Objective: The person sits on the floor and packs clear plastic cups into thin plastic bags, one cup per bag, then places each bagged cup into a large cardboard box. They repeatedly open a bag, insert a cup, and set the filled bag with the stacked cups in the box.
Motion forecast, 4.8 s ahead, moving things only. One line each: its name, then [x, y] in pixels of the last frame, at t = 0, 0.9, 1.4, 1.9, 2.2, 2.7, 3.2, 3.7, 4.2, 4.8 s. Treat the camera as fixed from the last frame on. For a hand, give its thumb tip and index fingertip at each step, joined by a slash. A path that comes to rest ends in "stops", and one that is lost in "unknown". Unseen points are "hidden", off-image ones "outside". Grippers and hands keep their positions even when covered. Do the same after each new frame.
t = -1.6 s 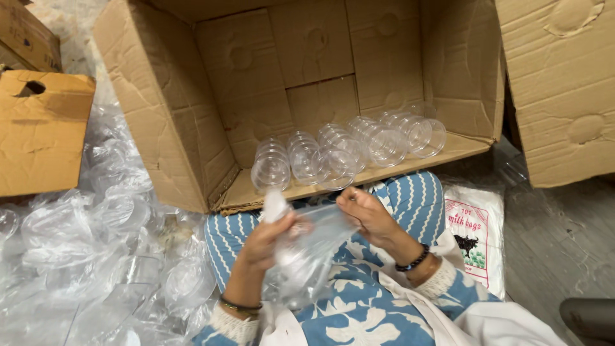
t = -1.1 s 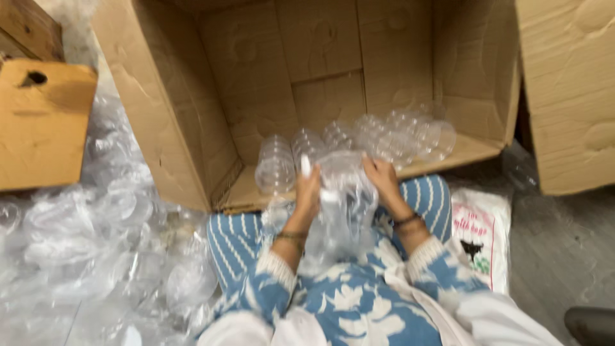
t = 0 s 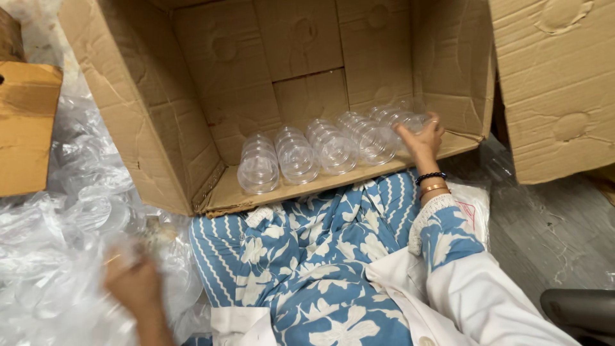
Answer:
bunch of thin plastic bags: [130, 269] [189, 250] [181, 259] [184, 260] [185, 259] [189, 252] [188, 251] [188, 250] [193, 246] [262, 245]
clear plastic cup: [413, 133] [296, 182] stops
clear plastic cup: hidden [412, 105] [411, 111] [367, 127] [302, 172] stops
clear plastic cup: hidden [400, 133] [400, 133] [400, 133] [401, 131] [420, 134] [349, 161] stops
clear plastic cup: hidden hidden hidden hidden hidden [393, 126] [391, 129] [442, 130] [394, 154] [390, 151]
left hand: [143, 246]/[141, 246] [242, 210]/[234, 212] [233, 217]/[225, 222] [236, 210]/[230, 210] [236, 210]/[231, 210] [239, 206]/[235, 204] [243, 208]/[239, 205] [245, 209]/[240, 197] [245, 201]/[242, 194] [251, 205]/[248, 189]
right hand: [400, 125]/[437, 111] [412, 119]/[416, 95] [414, 142]/[405, 117] [382, 153]/[386, 130] [388, 131]/[407, 113] [408, 144]/[438, 128] [387, 120]/[418, 107] [422, 138]/[462, 115] [388, 155]/[415, 135] [281, 227]/[277, 207]

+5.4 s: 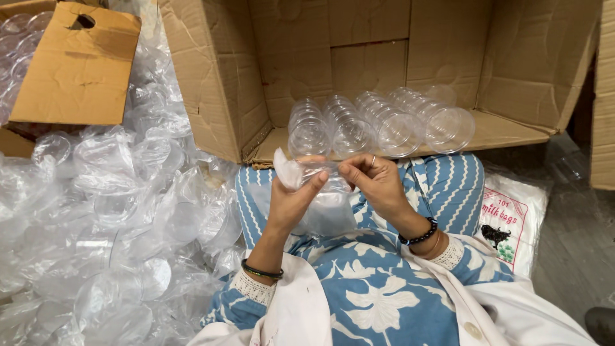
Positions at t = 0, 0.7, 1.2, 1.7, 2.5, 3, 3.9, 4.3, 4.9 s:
bunch of thin plastic bags: [315, 197] [327, 204] [277, 202] [302, 225] [165, 219] [290, 202] [324, 198] stops
clear plastic cup: [309, 139] [309, 139] [309, 139] [305, 156] hidden hidden hidden hidden hidden
thin clear plastic bag: hidden hidden [313, 199] [297, 158] hidden hidden hidden hidden hidden
left hand: [320, 175]/[319, 167] [326, 177]/[329, 188] [272, 157]/[273, 157] [290, 164]/[293, 166] [159, 173]/[168, 170] [290, 172]/[289, 159] [329, 178]/[324, 173] [336, 181]/[330, 172] [328, 172]/[328, 186]
right hand: [346, 168]/[342, 166] [350, 174]/[348, 180] [342, 159]/[341, 148] [337, 151]/[338, 157] [313, 181]/[312, 180] [314, 162]/[315, 156] [345, 171]/[343, 170] [349, 168]/[348, 176] [347, 170]/[345, 178]

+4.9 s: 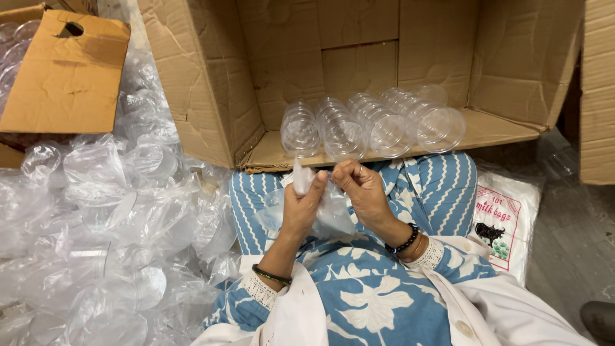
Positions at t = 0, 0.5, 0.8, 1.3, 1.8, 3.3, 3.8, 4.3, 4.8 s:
bunch of thin plastic bags: [322, 204] [296, 215] [325, 187] [303, 222] [149, 242] [309, 226] [327, 189] [317, 207] [223, 230]
clear plastic cup: [345, 140] [345, 140] [340, 147] [315, 181] hidden hidden hidden hidden hidden
clear plastic cup: [390, 135] [390, 135] [390, 135] [390, 135] [390, 135] [390, 135] [381, 138] [353, 170] hidden
thin clear plastic bag: hidden [326, 209] [340, 181] [304, 198] hidden hidden hidden hidden hidden
thin clear plastic bag: hidden hidden hidden hidden hidden [328, 226] [369, 149] [325, 174] [261, 230]
left hand: [322, 176]/[322, 190] [289, 187]/[293, 182] [319, 133]/[322, 141] [300, 178]/[309, 183] [145, 234]/[145, 235] [299, 192]/[310, 194] [355, 137]/[355, 135] [326, 165]/[333, 163] [205, 209]/[212, 195]
right hand: [340, 173]/[338, 181] [374, 174]/[373, 163] [363, 136]/[367, 139] [348, 159]/[339, 162] [326, 185]/[325, 186] [345, 176]/[346, 182] [405, 129]/[408, 125] [380, 157]/[380, 157] [364, 162]/[365, 152]

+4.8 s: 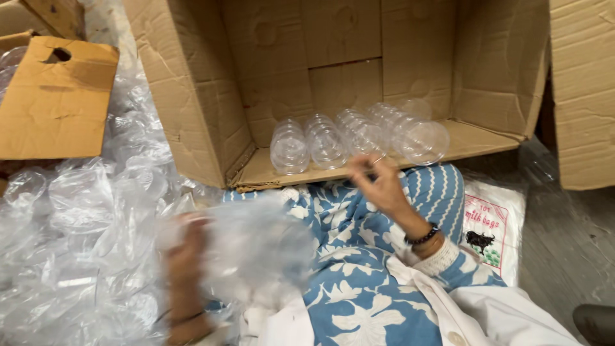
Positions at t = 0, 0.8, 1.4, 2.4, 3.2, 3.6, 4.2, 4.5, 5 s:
bunch of thin plastic bags: [216, 250] [271, 214] [293, 212] [303, 227] [307, 207] [307, 230] [108, 263] [67, 278] [206, 222]
clear plastic cup: [424, 141] [327, 149] [329, 155] [329, 155] [329, 158] [324, 188] hidden hidden hidden
clear plastic cup: [415, 111] [415, 111] [415, 111] [415, 111] [415, 111] [415, 111] [431, 98] [411, 123] [442, 91]
thin clear plastic bag: hidden hidden hidden hidden [327, 175] [319, 201] [137, 246] hidden hidden
left hand: [197, 230]/[204, 215] [247, 171]/[264, 162] [297, 185]/[297, 179] [309, 196]/[307, 192] [303, 151]/[307, 149] [296, 179]/[307, 178] [86, 264]/[83, 242] [77, 269]/[66, 250] [266, 182]/[266, 178]
right hand: [354, 176]/[355, 166] [312, 170]/[325, 128] [322, 180]/[319, 173] [331, 184]/[328, 186] [355, 147]/[360, 148] [350, 171]/[346, 171] [414, 90]/[433, 81] [394, 119]/[424, 104] [428, 98]/[465, 70]

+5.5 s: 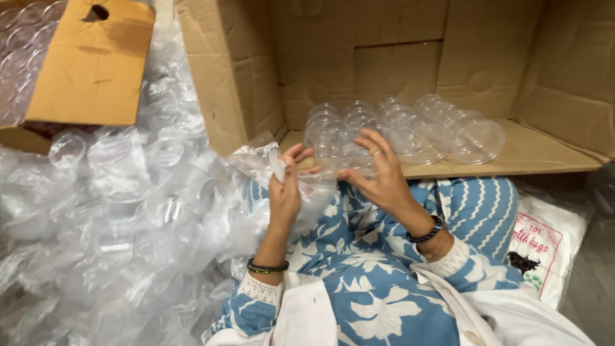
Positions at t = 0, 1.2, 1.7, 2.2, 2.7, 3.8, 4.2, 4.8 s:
bunch of thin plastic bags: [283, 187] [343, 223] [345, 224] [309, 242] [334, 197] [133, 253] [240, 187] [299, 186]
clear plastic cup: [341, 161] [361, 157] [361, 157] [361, 157] [360, 155] hidden hidden hidden
clear plastic cup: [476, 140] [476, 140] [476, 140] [476, 140] [476, 140] [473, 133] [445, 136] [358, 157]
thin clear plastic bag: hidden hidden hidden [345, 240] [357, 178] hidden hidden hidden
left hand: [290, 162]/[299, 148] [342, 200]/[345, 195] [349, 213]/[347, 203] [296, 216]/[309, 215] [341, 130]/[343, 140] [155, 220]/[150, 225] [287, 132]/[288, 127] [292, 148]/[309, 127]
right hand: [340, 177]/[353, 140] [368, 193]/[363, 191] [371, 192]/[368, 194] [390, 199]/[388, 197] [384, 131]/[387, 141] [454, 116]/[496, 108] [413, 143]/[455, 111] [332, 184]/[332, 154]

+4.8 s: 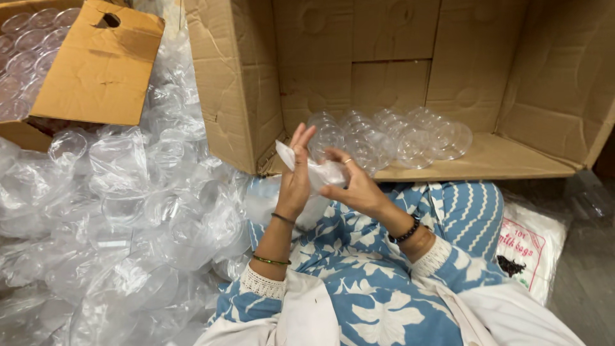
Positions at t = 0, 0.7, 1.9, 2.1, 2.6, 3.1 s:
bunch of thin plastic bags: [298, 187] [329, 214] [321, 217] [321, 220] [325, 224] [324, 227]
left hand: [294, 149]/[309, 131] [336, 189]/[336, 185] [333, 187]/[329, 192] [332, 189]/[333, 189] [340, 192]/[339, 189] [337, 191]/[338, 200]
right hand: [329, 186]/[330, 159] [354, 188]/[351, 182] [351, 191]/[348, 192] [356, 192]/[352, 191] [361, 191]/[355, 196] [354, 196]/[352, 197]

